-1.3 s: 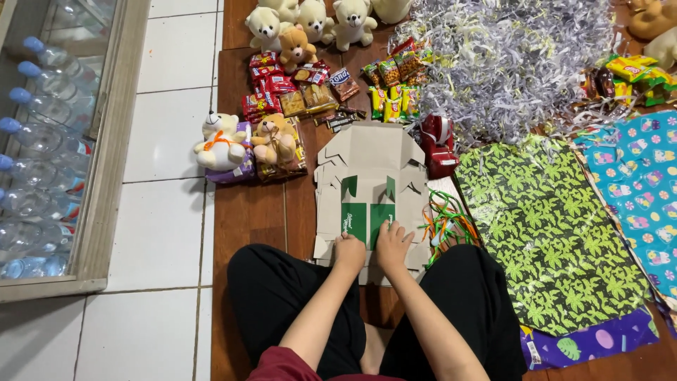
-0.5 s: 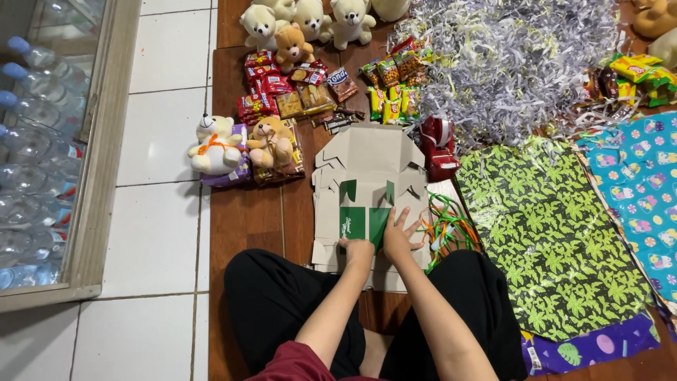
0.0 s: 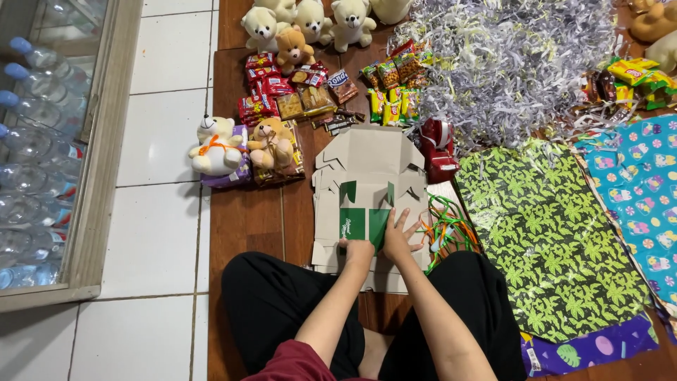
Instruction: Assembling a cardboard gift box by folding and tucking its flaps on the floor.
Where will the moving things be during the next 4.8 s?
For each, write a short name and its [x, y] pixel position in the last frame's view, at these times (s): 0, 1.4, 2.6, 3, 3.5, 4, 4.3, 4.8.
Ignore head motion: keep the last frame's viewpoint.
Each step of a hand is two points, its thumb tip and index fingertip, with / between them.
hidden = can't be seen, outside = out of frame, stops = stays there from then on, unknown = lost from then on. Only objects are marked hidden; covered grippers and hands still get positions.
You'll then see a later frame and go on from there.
left hand: [357, 251]/[360, 253] [357, 245]/[359, 250] [370, 259]/[355, 221] stops
right hand: [393, 251]/[393, 211] [392, 253]/[392, 211] [368, 252]/[397, 215] [369, 251]/[397, 215] [365, 241]/[397, 214] [373, 238]/[397, 213] [377, 232]/[398, 214] [404, 214]/[406, 197]

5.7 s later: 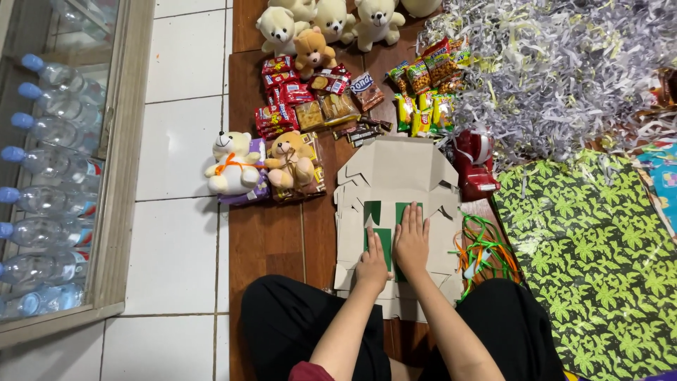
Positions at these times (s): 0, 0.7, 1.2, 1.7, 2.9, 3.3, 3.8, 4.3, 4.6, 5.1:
left hand: [393, 276]/[376, 235] [389, 275]/[375, 234] [368, 233]/[357, 213] [393, 219]/[379, 196] [397, 221]/[383, 197] [398, 222]/[383, 198] [397, 221]/[383, 197] [387, 231]/[378, 210] [372, 290]/[361, 263] [367, 302]/[360, 277]
right hand: [398, 226]/[407, 206] [396, 246]/[403, 224] [395, 245]/[405, 222] [397, 244]/[404, 222] [401, 246]/[409, 224] [401, 246]/[409, 225] [402, 246]/[410, 224] [397, 246]/[404, 225] [405, 255]/[404, 230] [418, 284]/[423, 263]

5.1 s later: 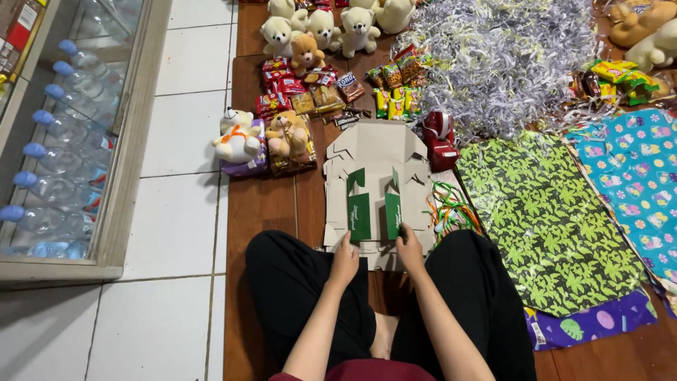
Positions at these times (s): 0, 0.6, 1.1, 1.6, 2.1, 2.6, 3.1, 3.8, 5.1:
left hand: [355, 249]/[349, 230] [348, 249]/[344, 227] [352, 246]/[347, 227] [360, 245]/[352, 225] [358, 242]/[355, 227] [357, 244]/[364, 229] [349, 235]/[344, 221] [348, 246]/[340, 235] [367, 241]/[353, 229]
right hand: [399, 239]/[402, 222] [399, 235]/[405, 214] [395, 233]/[398, 222] [401, 232]/[402, 218] [380, 244]/[377, 222] [360, 253]/[367, 222] [357, 257]/[351, 234] [369, 246]/[358, 232] [397, 229]/[395, 225]

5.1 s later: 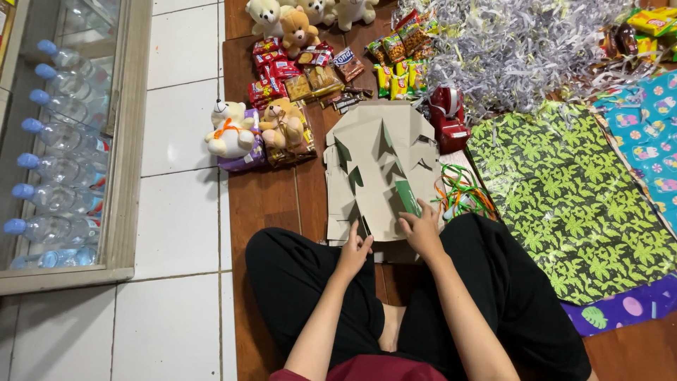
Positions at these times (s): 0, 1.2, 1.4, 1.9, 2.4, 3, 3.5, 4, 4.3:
left hand: [371, 236]/[357, 223] [354, 228]/[349, 218] stops
right hand: [402, 222]/[400, 217] [417, 214]/[429, 208] [415, 213]/[426, 212] [396, 222]/[408, 208] [394, 218]/[406, 203] [419, 213]/[420, 207] [401, 219]/[408, 203] [403, 214]/[412, 201] [411, 210]/[415, 200]

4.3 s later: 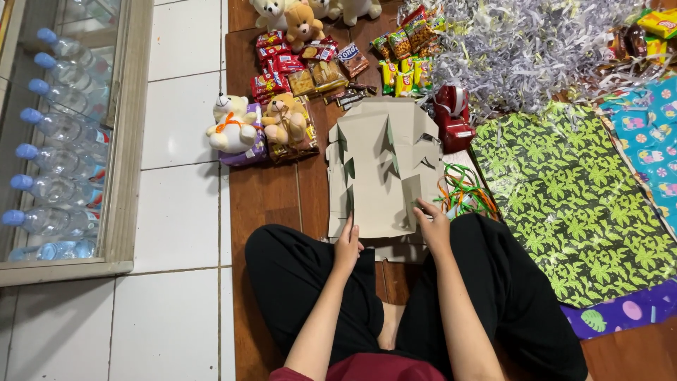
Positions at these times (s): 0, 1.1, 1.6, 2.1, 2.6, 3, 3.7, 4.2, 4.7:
right hand: [414, 210]/[418, 199] [419, 211]/[429, 212] [419, 213]/[423, 210] [416, 205]/[418, 209] [417, 205]/[419, 206] [415, 205]/[418, 206] [419, 211]/[411, 201] [358, 178]/[368, 168] [359, 185]/[360, 175]

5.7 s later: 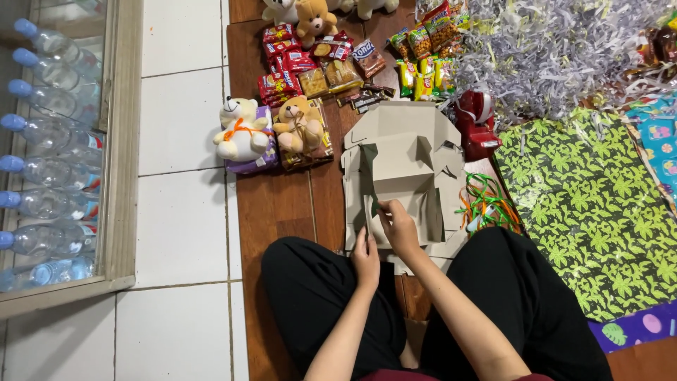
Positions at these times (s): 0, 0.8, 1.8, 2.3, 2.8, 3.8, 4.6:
green and grey cardboard gift box: [400, 190] [404, 201] [407, 205] [396, 202] [402, 197] [405, 203] [410, 198]
left hand: [370, 237]/[363, 225] [373, 236]/[368, 224] [380, 257]/[363, 235] [382, 259]/[387, 245] [368, 240]/[373, 241] [377, 253]/[387, 245] [411, 265]/[413, 242]
right hand: [380, 211]/[380, 207] [376, 231]/[376, 231] [419, 247]/[414, 233] [415, 253]/[406, 244] [411, 239]/[406, 224] [416, 241]/[408, 242] [426, 223]/[445, 207]

